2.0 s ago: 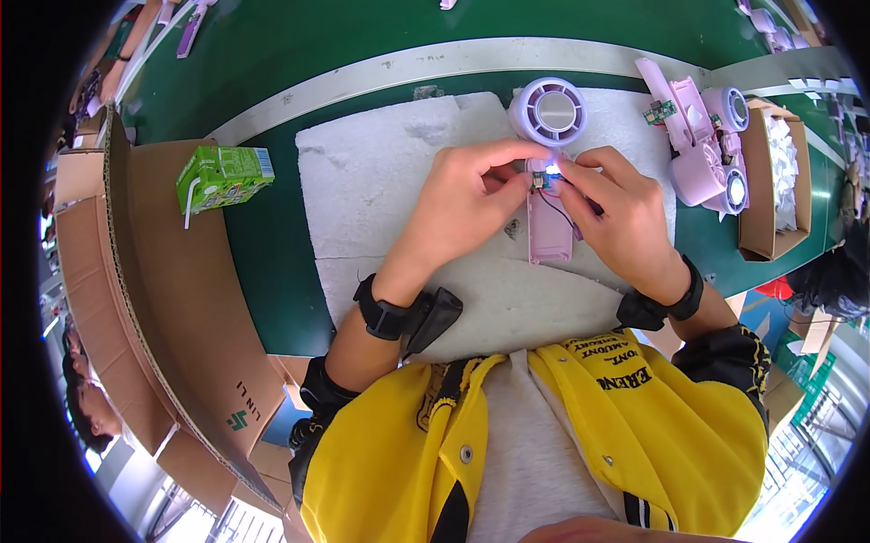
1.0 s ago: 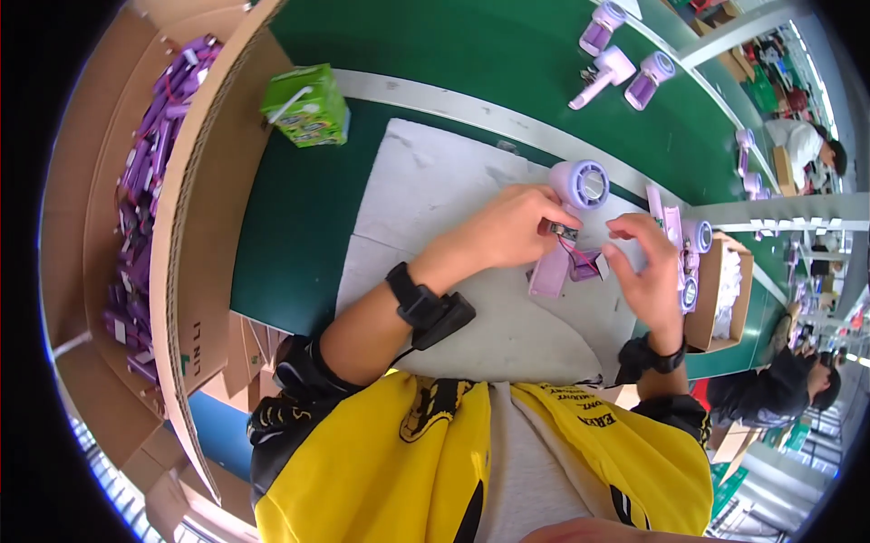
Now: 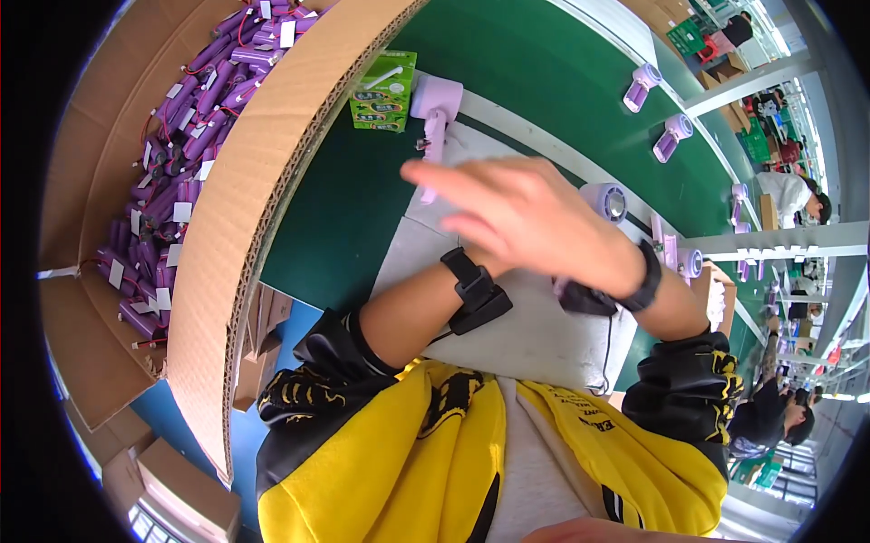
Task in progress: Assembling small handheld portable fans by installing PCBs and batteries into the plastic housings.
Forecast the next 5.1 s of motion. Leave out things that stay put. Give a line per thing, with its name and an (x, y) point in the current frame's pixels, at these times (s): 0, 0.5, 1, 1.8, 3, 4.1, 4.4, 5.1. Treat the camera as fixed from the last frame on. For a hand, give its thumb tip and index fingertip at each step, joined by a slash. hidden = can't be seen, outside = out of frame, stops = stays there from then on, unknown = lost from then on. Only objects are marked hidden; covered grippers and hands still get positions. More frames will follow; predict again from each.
lilac handheld fan housing: (598, 217) (574, 223) (566, 227) (570, 223) hidden (572, 223) stops
purple battery pack: (608, 277) (608, 277) (581, 277) (573, 277) stops
left hand: (585, 233)/(605, 222) (558, 239)/(584, 230) (542, 239)/(575, 232) (553, 261)/(576, 235) unknown
right hand: (461, 229)/(442, 204) (632, 443)/(633, 433) (602, 288)/(606, 271) (581, 296)/(588, 272) (591, 280)/(598, 261) (582, 301)/(588, 262) (571, 303)/(574, 270) (562, 302)/(567, 269)

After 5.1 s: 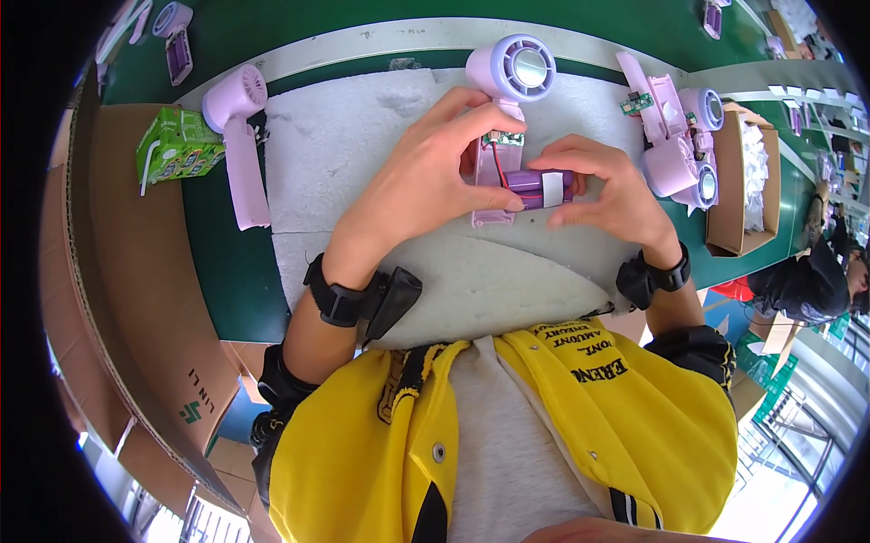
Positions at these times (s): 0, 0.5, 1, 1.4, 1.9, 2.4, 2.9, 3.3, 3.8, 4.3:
lilac handheld fan housing: (506, 117) (504, 114) (510, 109) (504, 119) (500, 117) (506, 115) (509, 110) (509, 103) (505, 102) (496, 98)
small green circuit board: (506, 137) (506, 137) (511, 142) (518, 150) (508, 146) (506, 144) (498, 146) (503, 143) (493, 143) (488, 132)
left hand: (508, 204)/(521, 130) (512, 201)/(523, 131) (520, 207)/(523, 135) (522, 213)/(529, 141) (515, 210)/(523, 140) (512, 211)/(523, 142) (507, 212)/(514, 139) (509, 211)/(523, 136) (500, 184)/(510, 133) (476, 152)/(502, 115)
right hand: (547, 214)/(534, 174) (556, 186)/(550, 167) (569, 195)/(569, 182) (569, 196)/(570, 183) (561, 190)/(563, 177) (555, 192)/(560, 182) (555, 194)/(559, 183) (562, 188)/(567, 182) (616, 127)/(636, 87) (539, 234)/(514, 169)

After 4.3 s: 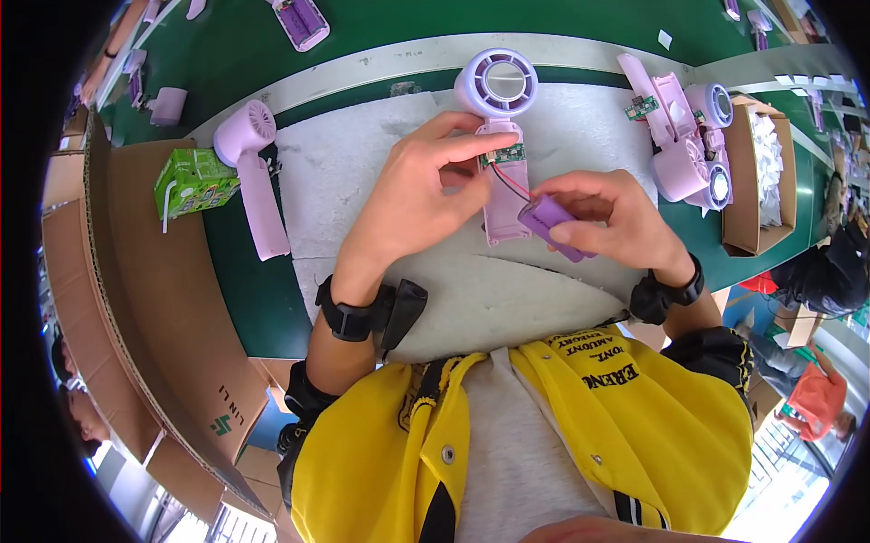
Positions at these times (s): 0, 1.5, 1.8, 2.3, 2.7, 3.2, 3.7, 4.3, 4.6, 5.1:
lilac handheld fan housing: (502, 133) (500, 139) (498, 139) (497, 133) (525, 159) (539, 156) outside stops
lilac handheld fan housing: (166, 106) (166, 106) (166, 106) (166, 106) (166, 106) (166, 106) (166, 106) outside (535, 179) (500, 214)
purple battery pack: (557, 227) (509, 220) (508, 213) (503, 209) (531, 237) (544, 226) outside stops
small green circuit board: (503, 155) (523, 162) (522, 159) (510, 153) (532, 164) (561, 149) hidden hidden hidden hidden
left hand: (492, 175)/(516, 137) (495, 175)/(530, 143) (495, 171)/(528, 140) (504, 202)/(520, 137) (535, 201)/(554, 147) (564, 177)/(582, 133) (551, 117)/(550, 103) (586, 74)/(574, 59) (610, 92)/(565, 42) (584, 120)/(562, 69)
right hand: (558, 254)/(531, 188) (533, 255)/(522, 197) (529, 247)/(520, 196) (515, 229)/(519, 176) (538, 181)/(548, 164) (578, 213)/(570, 166) (367, 35)/outside unknown

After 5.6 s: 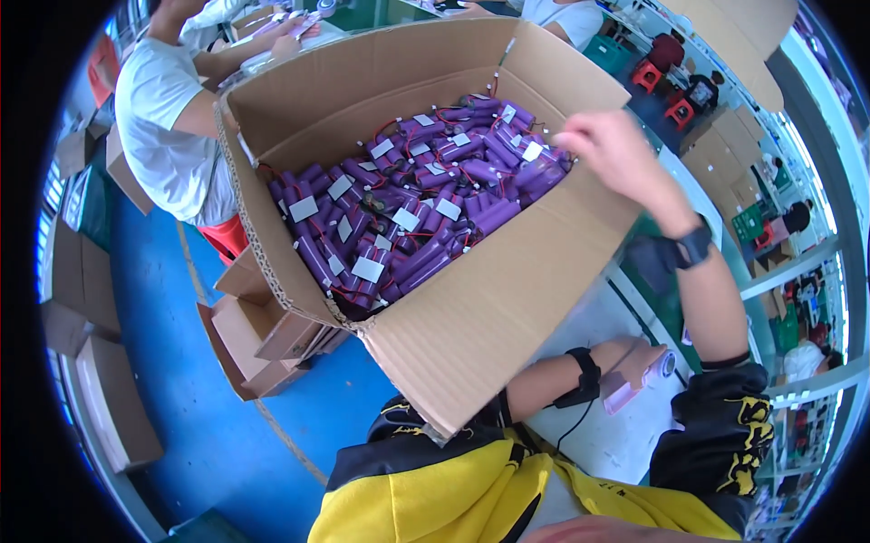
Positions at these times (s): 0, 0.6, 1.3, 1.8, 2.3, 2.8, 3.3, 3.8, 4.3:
lilac handheld fan housing: (639, 381) (645, 366) (635, 369) (642, 368) (641, 367) (647, 363) (647, 364) (656, 368) (659, 370)
purple battery pack: hidden (657, 396) (626, 397) (622, 402) (617, 400) (624, 397) hidden hidden hidden
left hand: (632, 389)/(653, 357) (610, 379)/(641, 344) (593, 380)/(603, 371) (594, 388)/(612, 377) (597, 378)/(613, 383) (605, 374)/(619, 373) (621, 384)/(620, 376) (628, 383)/(619, 383) (633, 387)/(619, 386)
right hand: (569, 141)/(575, 145) (670, 361)/(659, 371) (607, 387)/(621, 383) (606, 389)/(616, 384) (604, 390)/(613, 386) (610, 390)/(619, 384) (606, 390)/(612, 384) (620, 390)/(625, 386) (627, 395)/(630, 392)

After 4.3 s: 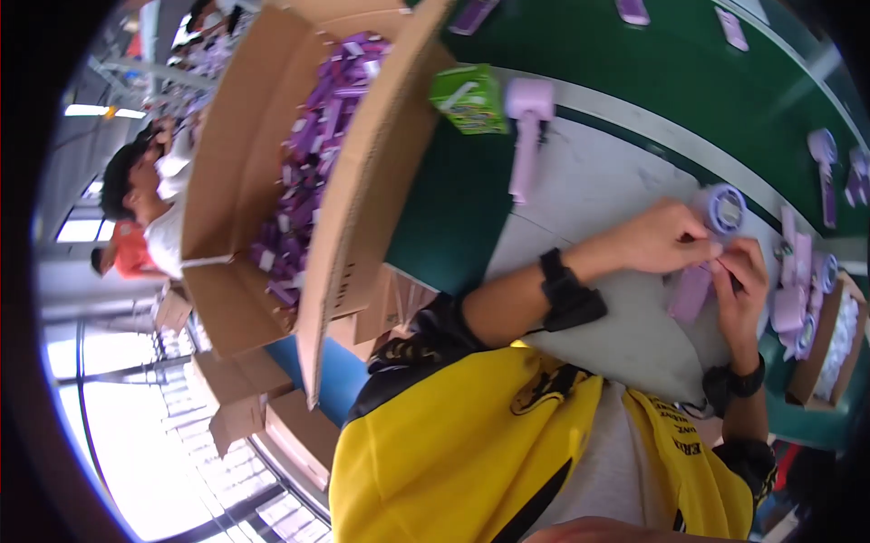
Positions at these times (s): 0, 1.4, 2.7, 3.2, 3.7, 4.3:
lilac handheld fan housing: (710, 242) (695, 230) stops
purple battery pack: hidden (708, 276) (696, 290) (702, 299) stops
left hand: (708, 256)/(693, 255) (674, 244)/(700, 233) (678, 247)/(695, 234) (675, 250)/(696, 233) (676, 248)/(696, 235) (677, 240)/(701, 238)
right hand: (710, 264)/(713, 259) (686, 263)/(689, 256) (692, 254)/(703, 228) (699, 260)/(705, 239) (698, 256)/(707, 238) (693, 292)/(703, 248)

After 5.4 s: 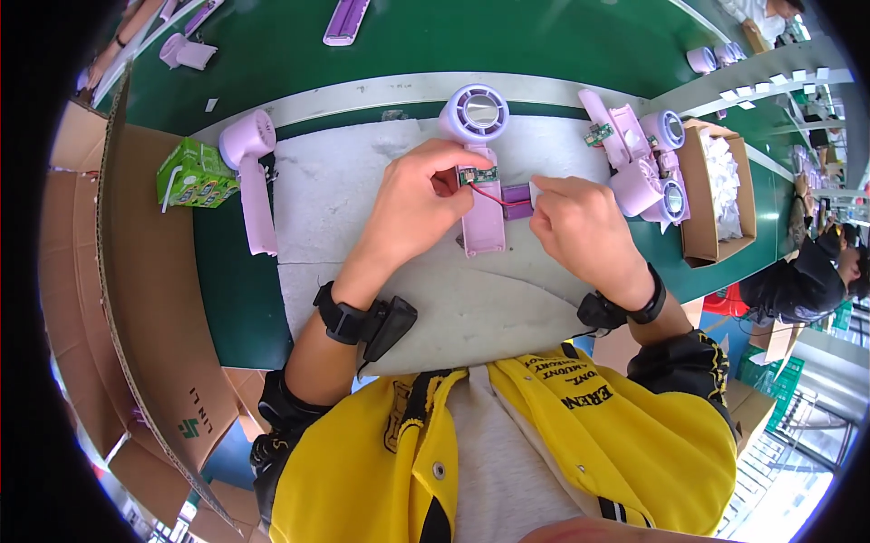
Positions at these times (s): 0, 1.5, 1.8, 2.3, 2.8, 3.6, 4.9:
purple battery pack: (522, 200) (543, 199) (535, 223) (533, 227) (497, 226) (489, 216) (505, 231)
small green circuit board: (477, 175) (477, 164) (476, 166) (479, 168) (484, 167) (490, 166) (490, 187)
left hand: (464, 192)/(489, 163) (466, 182)/(484, 155) (465, 184)/(486, 154) (470, 184)/(485, 151) (469, 179)/(484, 151) (465, 177)/(489, 151) (499, 217)/(505, 165)
right hand: (544, 213)/(551, 209) (528, 218)/(514, 186) (531, 234)/(505, 193) (552, 274)/(504, 182) (514, 269)/(490, 188) (505, 255)/(489, 202) (497, 198)/(502, 185)

